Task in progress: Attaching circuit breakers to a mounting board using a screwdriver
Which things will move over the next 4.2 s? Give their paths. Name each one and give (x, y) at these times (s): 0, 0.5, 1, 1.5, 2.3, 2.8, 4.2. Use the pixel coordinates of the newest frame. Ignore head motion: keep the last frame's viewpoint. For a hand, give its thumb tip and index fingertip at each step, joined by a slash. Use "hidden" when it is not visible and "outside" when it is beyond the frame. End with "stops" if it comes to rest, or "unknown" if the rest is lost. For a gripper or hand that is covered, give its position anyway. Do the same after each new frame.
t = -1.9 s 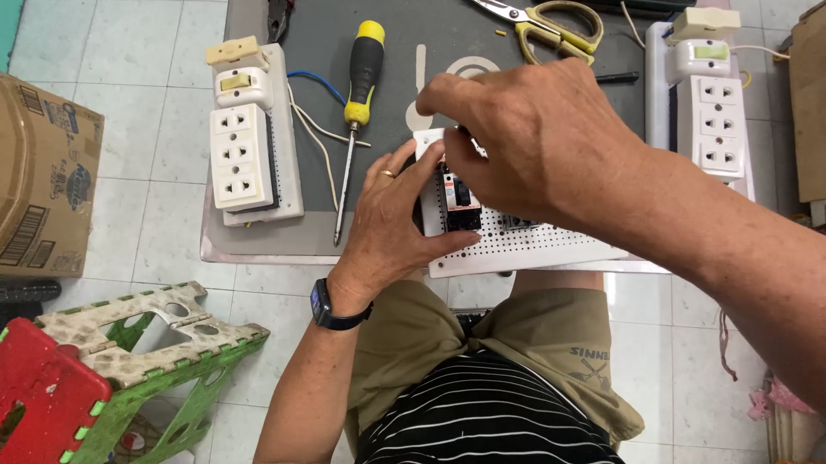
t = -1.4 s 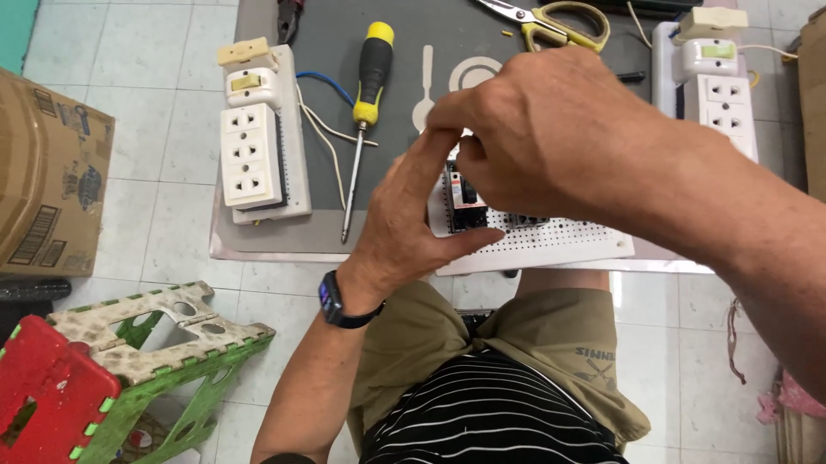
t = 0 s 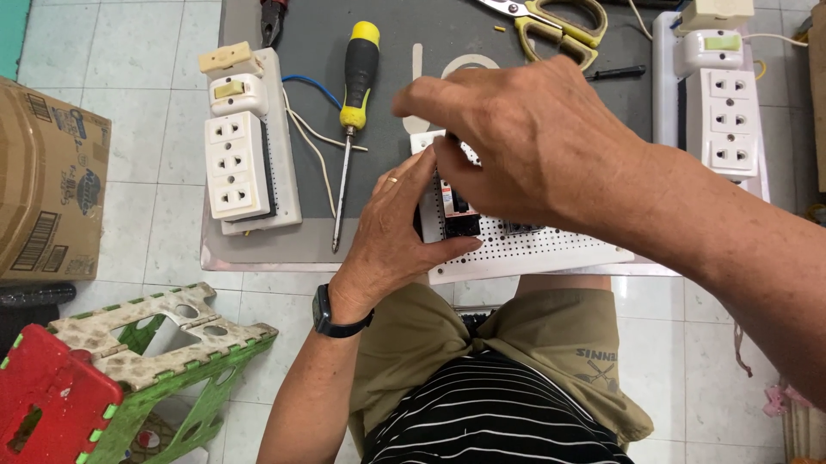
yellow and black screwdriver: (354, 116) (354, 116) (354, 116) (354, 116) (354, 116) (353, 117) (324, 127)
left hand: (481, 242)/(442, 143) (479, 246)/(438, 147) (481, 245)/(446, 148) (478, 247)/(439, 149) (478, 248)/(440, 147) (350, 174)/(342, 145) (481, 242)/(433, 150)
right hand: (455, 131)/(406, 106) (451, 127)/(412, 105) (433, 130)/(411, 111) (456, 139)/(417, 97) (441, 118)/(430, 98) (433, 149)/(444, 103) (471, 136)/(414, 90)

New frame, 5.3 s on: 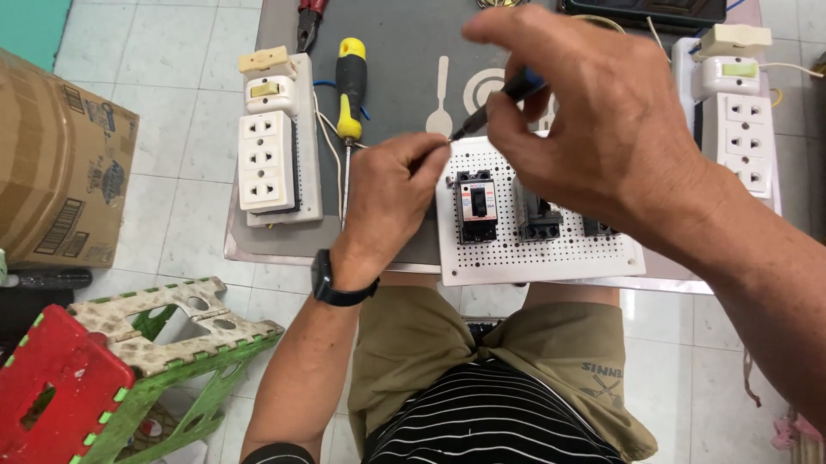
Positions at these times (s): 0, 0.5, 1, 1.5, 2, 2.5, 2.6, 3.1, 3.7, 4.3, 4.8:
black precision screwdriver with blue cap: (501, 101) (594, 107) (730, 252) (696, 254) (750, 197) (553, 142) (540, 142) (506, 134) (485, 155) (493, 155) hidden
white perforated mounting board with breakers: (537, 209) (537, 209) (537, 209) (537, 209) (537, 209) (545, 203) (544, 203) (536, 207) (533, 224) stops
left hand: (445, 148)/(451, 148) (451, 191)/(459, 169) (442, 173)/(429, 194) outside (474, 194)/(465, 107) (485, 245)/(454, 150) (483, 247)/(451, 153) (481, 243)/(449, 149) stops
right hand: (505, 91)/(475, 36) (618, 97)/(619, 38) (786, 227)/(800, 210) (743, 230)/(747, 213) (807, 164)/outside (561, 109)/(561, 72) (539, 111)/(541, 73) (480, 95)/(491, 99) (490, 126)/(472, 111) (489, 117)/(484, 94) (501, 126)/(480, 104)

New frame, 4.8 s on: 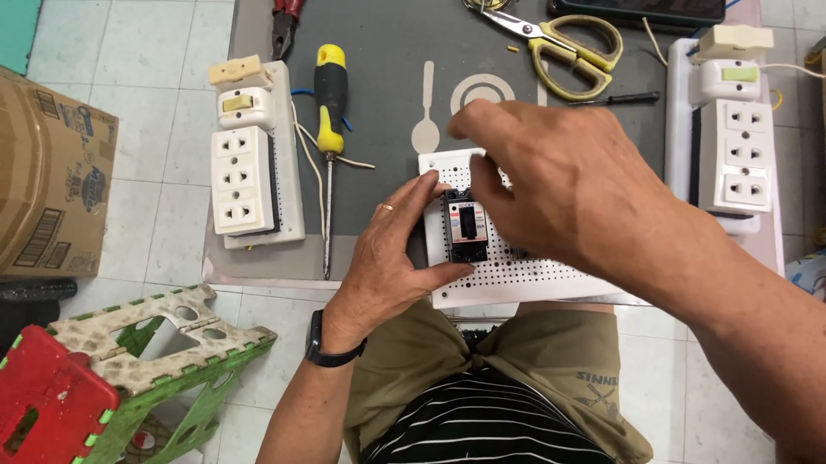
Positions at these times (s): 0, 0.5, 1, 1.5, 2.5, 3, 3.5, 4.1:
black precision screwdriver with blue cap: hidden hidden hidden hidden (502, 163) (575, 209) (624, 241) (486, 188)
white perforated mounting board with breakers: (523, 247) (520, 248) (522, 246) (524, 247) (527, 233) (531, 192) (537, 200) (520, 205)
left hand: (471, 271)/(431, 172) (472, 272)/(432, 175) (472, 273)/(433, 175) (473, 270)/(433, 173) (474, 272)/(438, 176) (468, 252)/(433, 175) (474, 262)/(435, 182) (472, 263)/(434, 182)
right hand: (488, 156)/(465, 133) (479, 164)/(469, 157) (475, 147)/(498, 155) (463, 181)/(492, 199) (507, 169)/(471, 135) unknown

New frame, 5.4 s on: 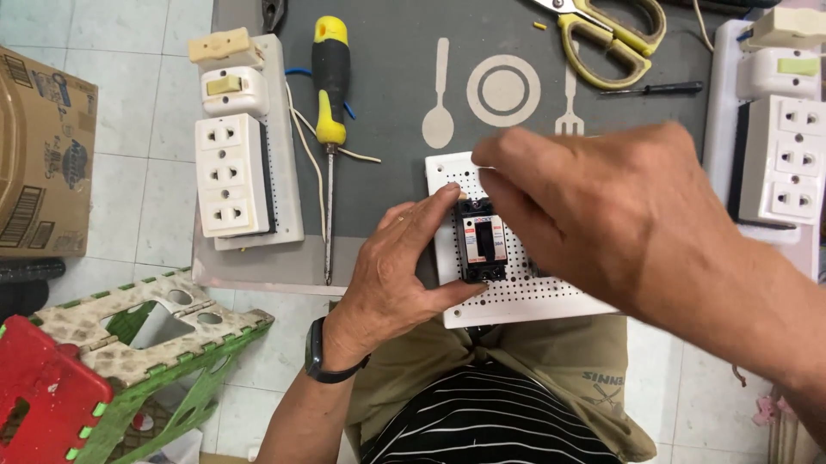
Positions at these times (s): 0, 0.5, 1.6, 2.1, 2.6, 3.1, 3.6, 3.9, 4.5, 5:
black precision screwdriver with blue cap: hidden hidden hidden (491, 211) (489, 214) (488, 211) (514, 185) (509, 189) hidden hidden
right hand: (492, 166)/(502, 182) (497, 180)/(482, 166) (507, 177)/(463, 165) (514, 182)/(477, 151) (514, 180)/(459, 144) (510, 176)/(465, 141) (468, 175)/(467, 147) (514, 177)/(470, 133) (478, 163)/(472, 170) (508, 183)/(454, 156)

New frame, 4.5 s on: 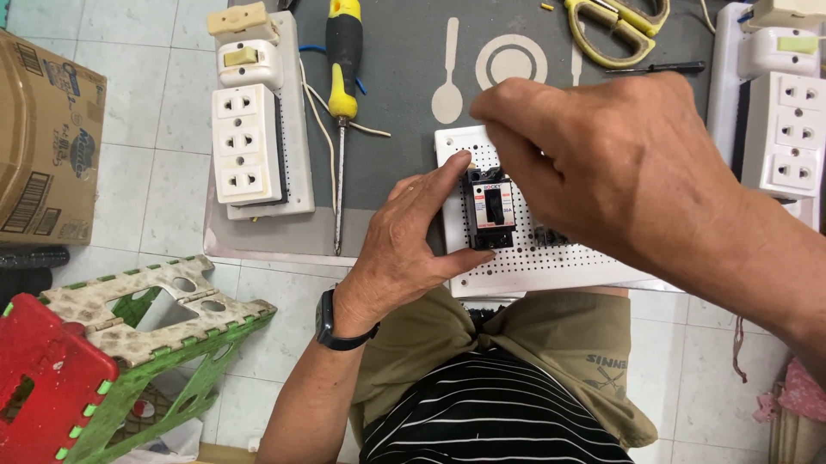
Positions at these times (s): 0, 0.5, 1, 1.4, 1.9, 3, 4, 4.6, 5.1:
black precision screwdriver with blue cap: hidden hidden (505, 167) (518, 154) (507, 162) (509, 176) hidden hidden hidden
right hand: (496, 116)/(490, 122) (524, 136)/(474, 106) (538, 147)/(474, 111) (511, 145)/(475, 108) (524, 108)/(495, 104) (520, 118)/(500, 110) (532, 127)/(507, 107) (520, 116)/(504, 116) (538, 146)/(484, 94)

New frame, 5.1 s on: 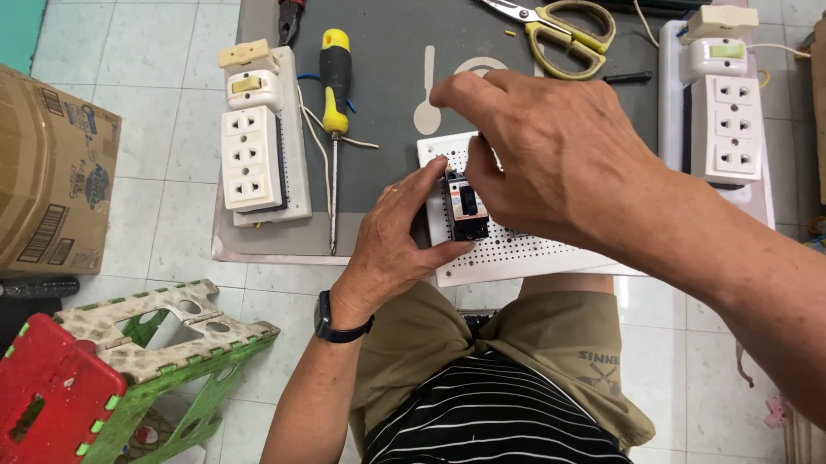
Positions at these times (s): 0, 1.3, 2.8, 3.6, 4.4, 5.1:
black precision screwdriver with blue cap: hidden (504, 135) (529, 140) hidden (514, 143) (502, 125)
white perforated mounting board with breakers: (519, 224) (520, 208) (521, 178) (521, 197) (525, 211) (525, 215)
right hand: (493, 138)/(445, 98) (480, 135)/(472, 101) (536, 133)/(527, 100) (481, 133)/(455, 128) (487, 138)/(490, 109) (498, 125)/(469, 79)

